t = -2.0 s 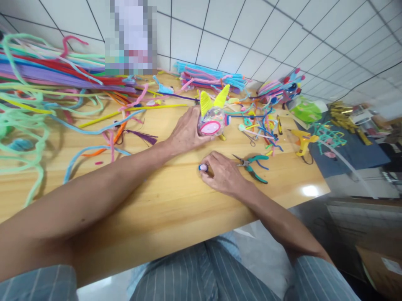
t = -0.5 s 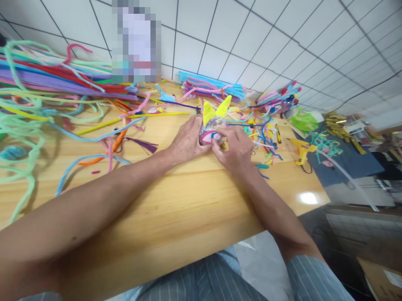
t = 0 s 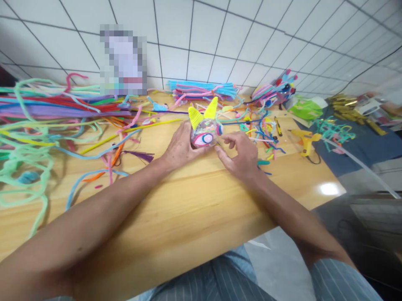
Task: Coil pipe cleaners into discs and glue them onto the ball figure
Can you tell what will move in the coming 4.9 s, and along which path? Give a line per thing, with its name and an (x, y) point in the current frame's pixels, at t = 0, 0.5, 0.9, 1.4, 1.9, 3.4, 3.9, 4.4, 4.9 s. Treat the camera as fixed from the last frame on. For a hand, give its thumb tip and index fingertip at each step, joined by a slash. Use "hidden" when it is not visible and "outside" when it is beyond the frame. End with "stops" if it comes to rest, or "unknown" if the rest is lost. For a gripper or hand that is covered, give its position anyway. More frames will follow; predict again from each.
left hand: (210, 148)/(199, 128) (207, 149)/(199, 128) (212, 148)/(201, 127) (209, 146)/(200, 128) (207, 142)/(201, 128) stops
right hand: (217, 146)/(220, 140) (219, 143)/(227, 132) (214, 145)/(223, 132) (215, 151)/(214, 139) (213, 153)/(211, 139) (211, 155)/(207, 139) stops

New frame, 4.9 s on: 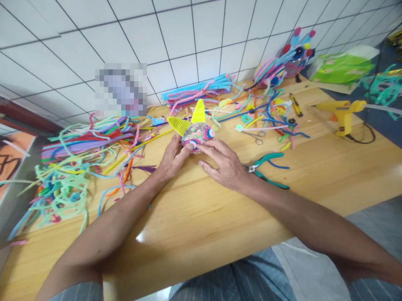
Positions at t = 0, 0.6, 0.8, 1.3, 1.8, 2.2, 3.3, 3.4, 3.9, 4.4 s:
left hand: (194, 145)/(193, 132) (194, 145)/(194, 132) (194, 144)/(193, 132) (195, 145)/(191, 132) (195, 145)/(191, 133) (195, 145)/(192, 133) (195, 143)/(194, 130) (195, 144)/(193, 130) (195, 144)/(193, 131) (202, 151)/(190, 132)
right hand: (202, 161)/(193, 146) (201, 161)/(193, 146) (203, 160)/(194, 145) (205, 159)/(199, 145) (217, 146)/(219, 132) (213, 150)/(209, 134) (212, 151)/(214, 131) stops

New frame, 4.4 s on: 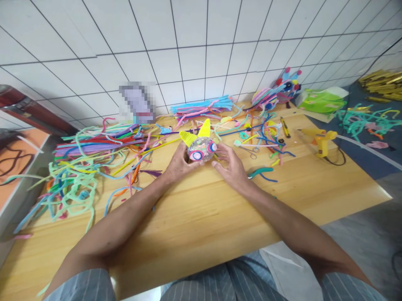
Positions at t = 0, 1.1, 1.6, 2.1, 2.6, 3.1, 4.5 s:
left hand: (205, 161)/(196, 144) (204, 160)/(195, 141) (205, 159)/(196, 140) (189, 149)/(183, 144) (242, 216)/(230, 210) (231, 244)/(222, 229) (228, 224)/(220, 211)
right hand: (213, 162)/(216, 144) (218, 162)/(222, 158) (222, 155)/(224, 155) (229, 161)/(229, 160) (234, 207)/(232, 197) (222, 224)/(225, 212) (223, 213)/(224, 210)

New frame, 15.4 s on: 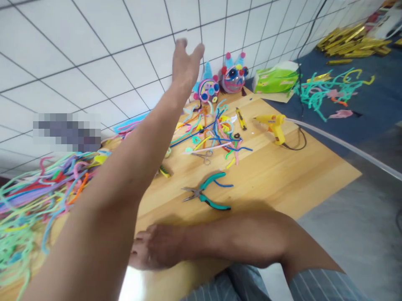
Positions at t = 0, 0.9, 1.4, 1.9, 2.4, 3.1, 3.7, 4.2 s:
left hand: (197, 47)/(190, 42) (172, 300)/(180, 298) (170, 280)/(176, 285) (169, 278)/(174, 283) (167, 280)/(175, 280) (170, 280)/(175, 283) (169, 279)/(174, 281) (166, 283)/(176, 280)
right hand: (137, 258)/(142, 260) (201, 153)/(201, 154) (224, 118)/(222, 117) (224, 112)/(223, 104) (209, 124)/(207, 127) (213, 121)/(210, 118) (222, 122)/(218, 123) (211, 133)/(209, 133)

